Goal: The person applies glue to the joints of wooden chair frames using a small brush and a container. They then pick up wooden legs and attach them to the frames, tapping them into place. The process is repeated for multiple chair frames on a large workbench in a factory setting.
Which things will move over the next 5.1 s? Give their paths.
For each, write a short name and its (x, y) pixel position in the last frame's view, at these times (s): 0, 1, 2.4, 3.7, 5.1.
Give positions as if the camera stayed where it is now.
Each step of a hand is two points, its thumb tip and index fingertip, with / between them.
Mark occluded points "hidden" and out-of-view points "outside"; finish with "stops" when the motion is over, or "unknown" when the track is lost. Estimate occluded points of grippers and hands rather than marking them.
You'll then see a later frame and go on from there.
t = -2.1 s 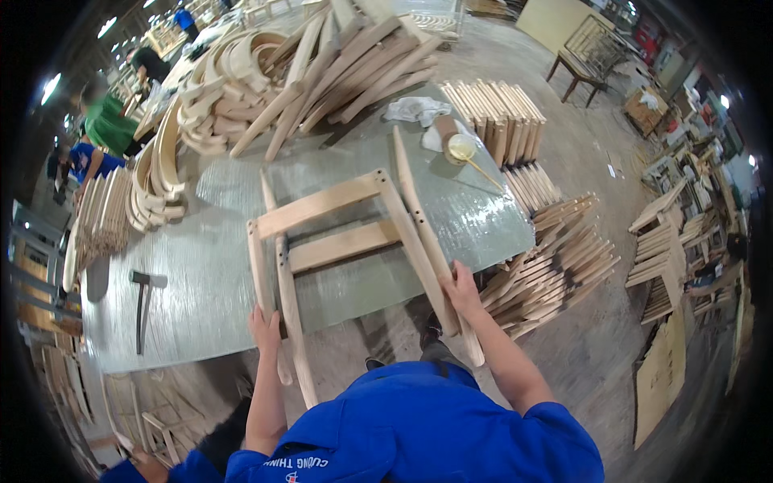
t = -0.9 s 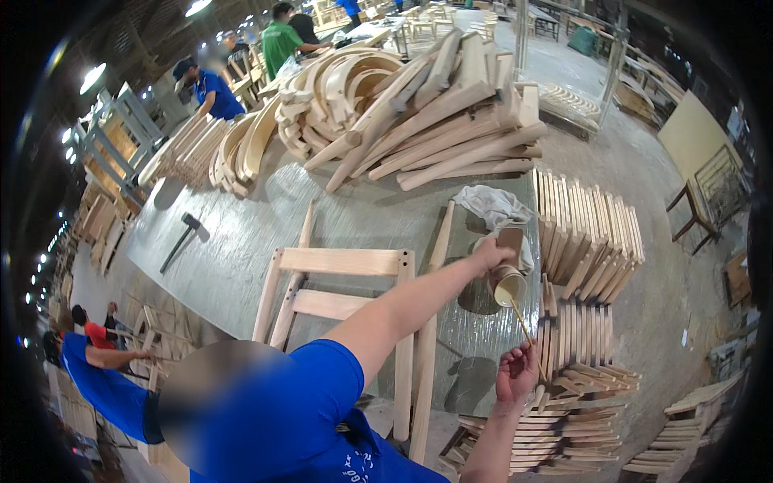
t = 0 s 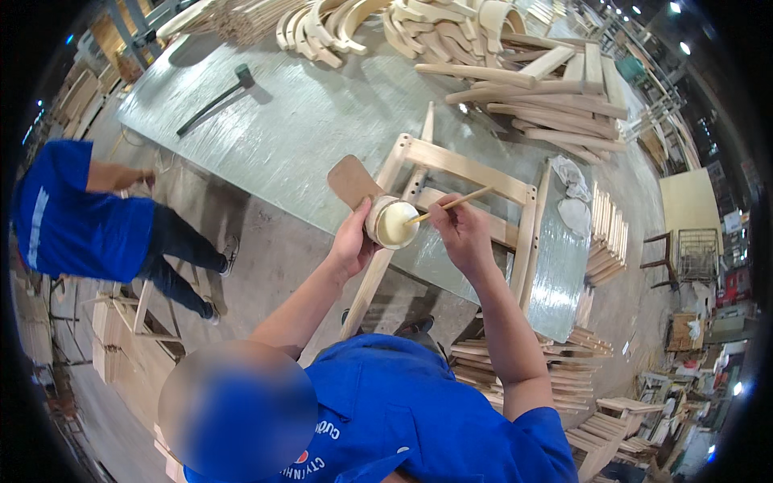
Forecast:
glue cup with brown flap: (391, 222) (405, 161) (362, 226) (356, 190) (382, 231)
thin wooden glue brush: (449, 205) (452, 157) (421, 110) (431, 133) (449, 169)
left hand: (366, 200)/(384, 205) (378, 153)/(400, 150) (339, 217)/(363, 215) (331, 179)/(342, 178) (359, 222)/(382, 221)
right hand: (435, 210)/(439, 213) (455, 151)/(454, 161) (414, 119)/(417, 120) (419, 140)/(424, 144) (439, 170)/(444, 172)

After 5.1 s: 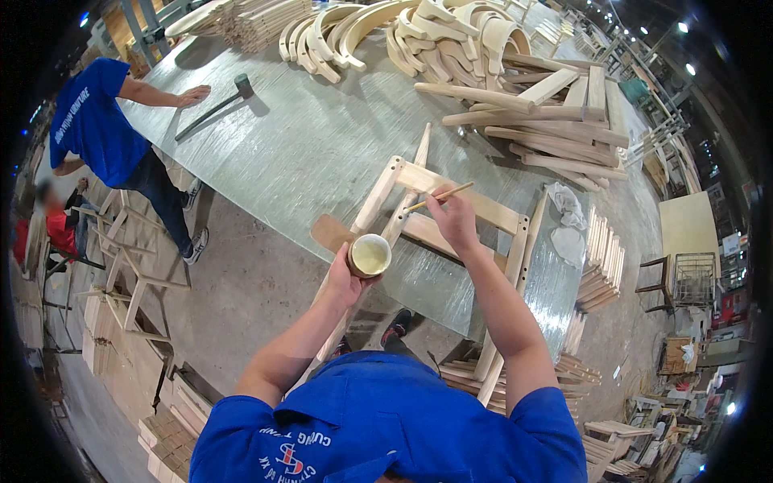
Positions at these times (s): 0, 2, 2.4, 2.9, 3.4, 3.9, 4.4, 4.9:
glue cup with brown flap: (368, 255) (380, 259) (379, 259) (396, 240) (473, 236) (502, 232) (459, 262) (442, 281)
thin wooden glue brush: (438, 198) (416, 207) (427, 205) (461, 231) (526, 257) (560, 243) (560, 228) (555, 220)
left hand: (346, 245)/(370, 245) (354, 246)/(378, 248) (355, 243)/(375, 247) (375, 218)/(389, 219) (454, 217)/(471, 221) (490, 216)/(501, 223) (446, 246)/(461, 253) (427, 263)/(442, 268)
right hand: (430, 198)/(434, 200) (415, 201)/(421, 202) (422, 211)/(426, 208) (449, 228)/(451, 236) (528, 254)/(528, 256) (561, 239)/(561, 239) (551, 224)/(554, 228) (549, 216)/(552, 220)

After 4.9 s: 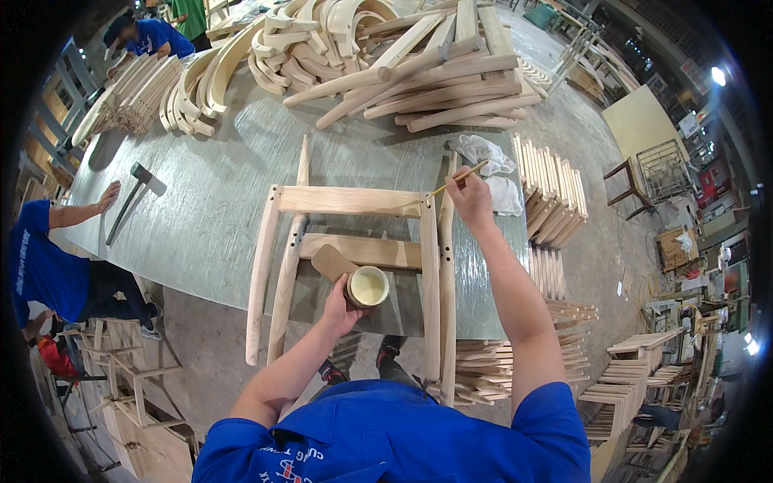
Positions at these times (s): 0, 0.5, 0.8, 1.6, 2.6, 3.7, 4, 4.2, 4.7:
glue cup with brown flap: (366, 287) (362, 295) (361, 296) (364, 293) (393, 230) (370, 291) stops
thin wooden glue brush: (457, 180) (449, 175) (447, 172) (450, 175) (463, 235) (474, 240) (475, 237) (474, 235) (468, 237)
left hand: (343, 276)/(363, 274) (341, 283)/(360, 282) (338, 285)/(357, 283) (342, 278)/(361, 278) (362, 219)/(380, 214) (346, 277)/(368, 279) stops
right hand: (448, 179)/(454, 181) (441, 177)/(447, 180) (435, 177)/(440, 178) (438, 187)/(446, 186) (464, 229)/(464, 231) (465, 241)/(471, 240) (467, 236)/(473, 237) (466, 232)/(474, 233) (459, 236)/(464, 236)

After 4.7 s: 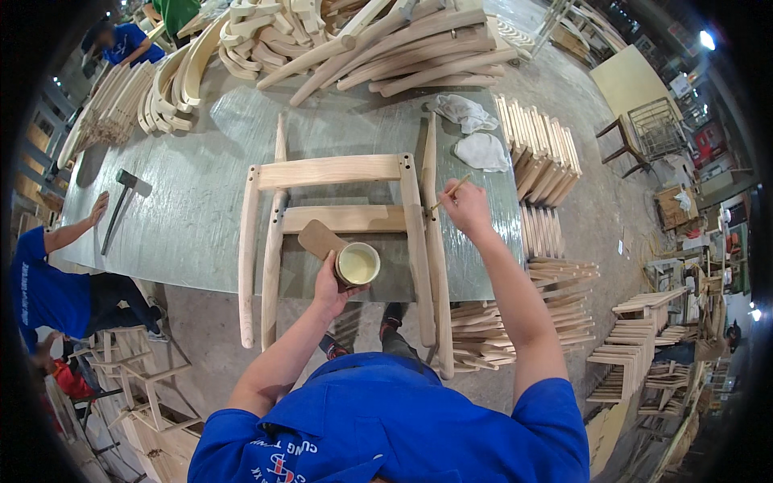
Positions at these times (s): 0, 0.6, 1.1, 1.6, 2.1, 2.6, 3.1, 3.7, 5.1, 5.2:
glue cup with brown flap: (356, 264) (359, 263) (449, 178) (476, 162) stops
thin wooden glue brush: (451, 193) (452, 196) (520, 222) (507, 203) hidden hidden hidden (499, 203) stops
stacked pair of wooden chair frames: (344, 219) (344, 219) (344, 219) (344, 219) (348, 217) (209, 241) (149, 231) stops
H-shaped wooden chair back frame: hidden hidden hidden hidden hidden hidden hidden hidden (439, 399) (357, 429)
left hand: (332, 252)/(353, 253) (335, 250)/(357, 251) (434, 157)/(443, 169) (457, 165)/(453, 160) (261, 332)/(260, 330) (172, 341)/(176, 339) (117, 304)/(109, 297) (363, 316)/(367, 302) (335, 346)/(332, 314) (296, 324)/(288, 306)
right hand: (442, 194)/(448, 194) (440, 204)/(449, 206) (526, 228)/(521, 222) (514, 215)/(506, 208) (445, 288)/(453, 281) (281, 295)/(301, 279) (199, 291)/(203, 277) (466, 368)/(477, 368) unknown

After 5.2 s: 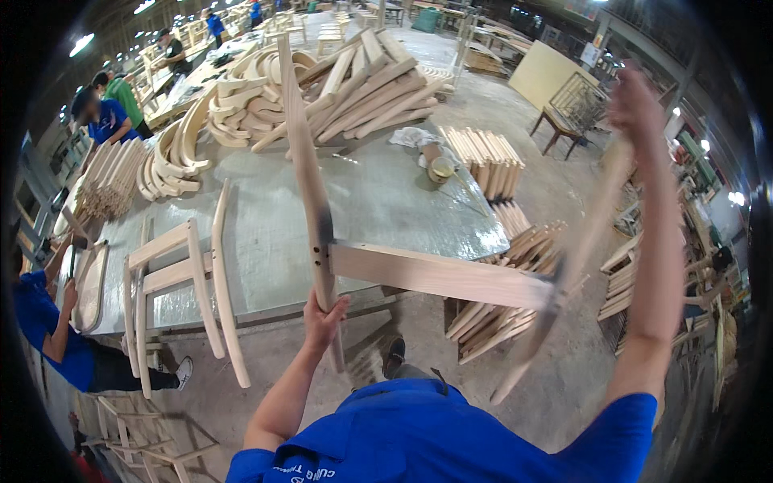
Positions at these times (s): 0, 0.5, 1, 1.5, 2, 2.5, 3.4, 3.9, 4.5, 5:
glue cup with brown flap: (440, 167) (440, 167) (440, 167) (440, 167) (440, 167) (440, 167) (440, 167) (443, 181) (334, 217) (274, 240)
thin wooden glue brush: (465, 188) (465, 188) (465, 188) (465, 188) (465, 188) (465, 188) (465, 188) (495, 185) (379, 178) (316, 211)
H-shaped wooden chair back frame: (441, 275) (344, 235) (333, 230) stops
U-shaped wooden chair leg frame: hidden (335, 73) (336, 76) (283, 2) (275, 54) (317, 195) stops
left hand: (347, 299)/(335, 289) (294, 276)/(279, 271) (311, 123)/(312, 104) (287, 47)/(276, 46) (180, 127)/(177, 126) (260, 227)/(254, 227) (423, 153)/(417, 152) (429, 167)/(431, 174) (309, 216)/(314, 213) (251, 248)/(258, 242)
right hand: (625, 86)/(613, 85) (389, 176)/(396, 166) (398, 215)/(389, 203) (392, 209)/(387, 198) (415, 133)/(403, 135) (401, 242)/(405, 234) (473, 200)/(463, 196) (492, 191)/(489, 191) (366, 186)/(371, 193) (320, 207)/(321, 209)

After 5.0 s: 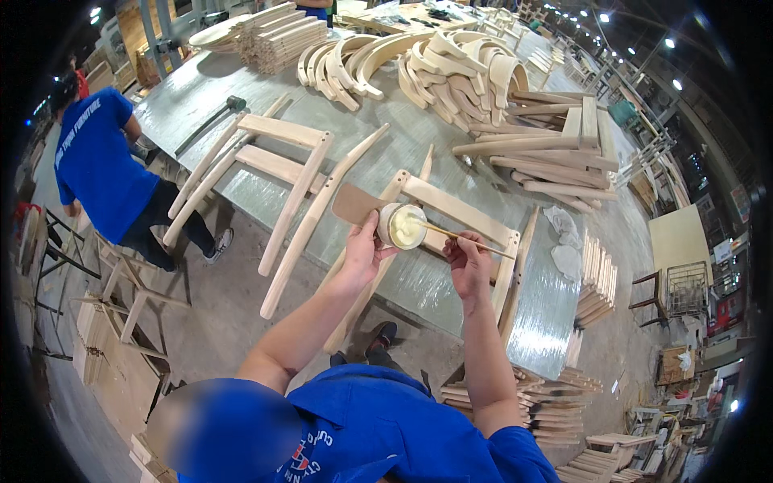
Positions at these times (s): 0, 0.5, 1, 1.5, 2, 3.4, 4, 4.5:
glue cup with brown flap: (401, 226) (390, 202) (387, 243) (385, 246) (383, 247) (374, 203) (386, 220) (372, 254)
thin wooden glue brush: (461, 239) (456, 178) (425, 158) (424, 155) (420, 157) (437, 201) (462, 201) (433, 201)
left hand: (373, 213)/(381, 211) (368, 198)/(375, 200) (364, 236)/(377, 240) (363, 239)/(377, 243) (361, 239)/(375, 243) (346, 196)/(352, 192) (363, 216)/(366, 217) (349, 248)/(357, 253)
right hand: (463, 234)/(463, 236) (451, 173)/(451, 177) (415, 163)/(418, 163) (415, 158)/(418, 159) (412, 161)/(414, 161) (437, 197)/(437, 199) (454, 197)/(455, 200) (422, 206)/(426, 206)

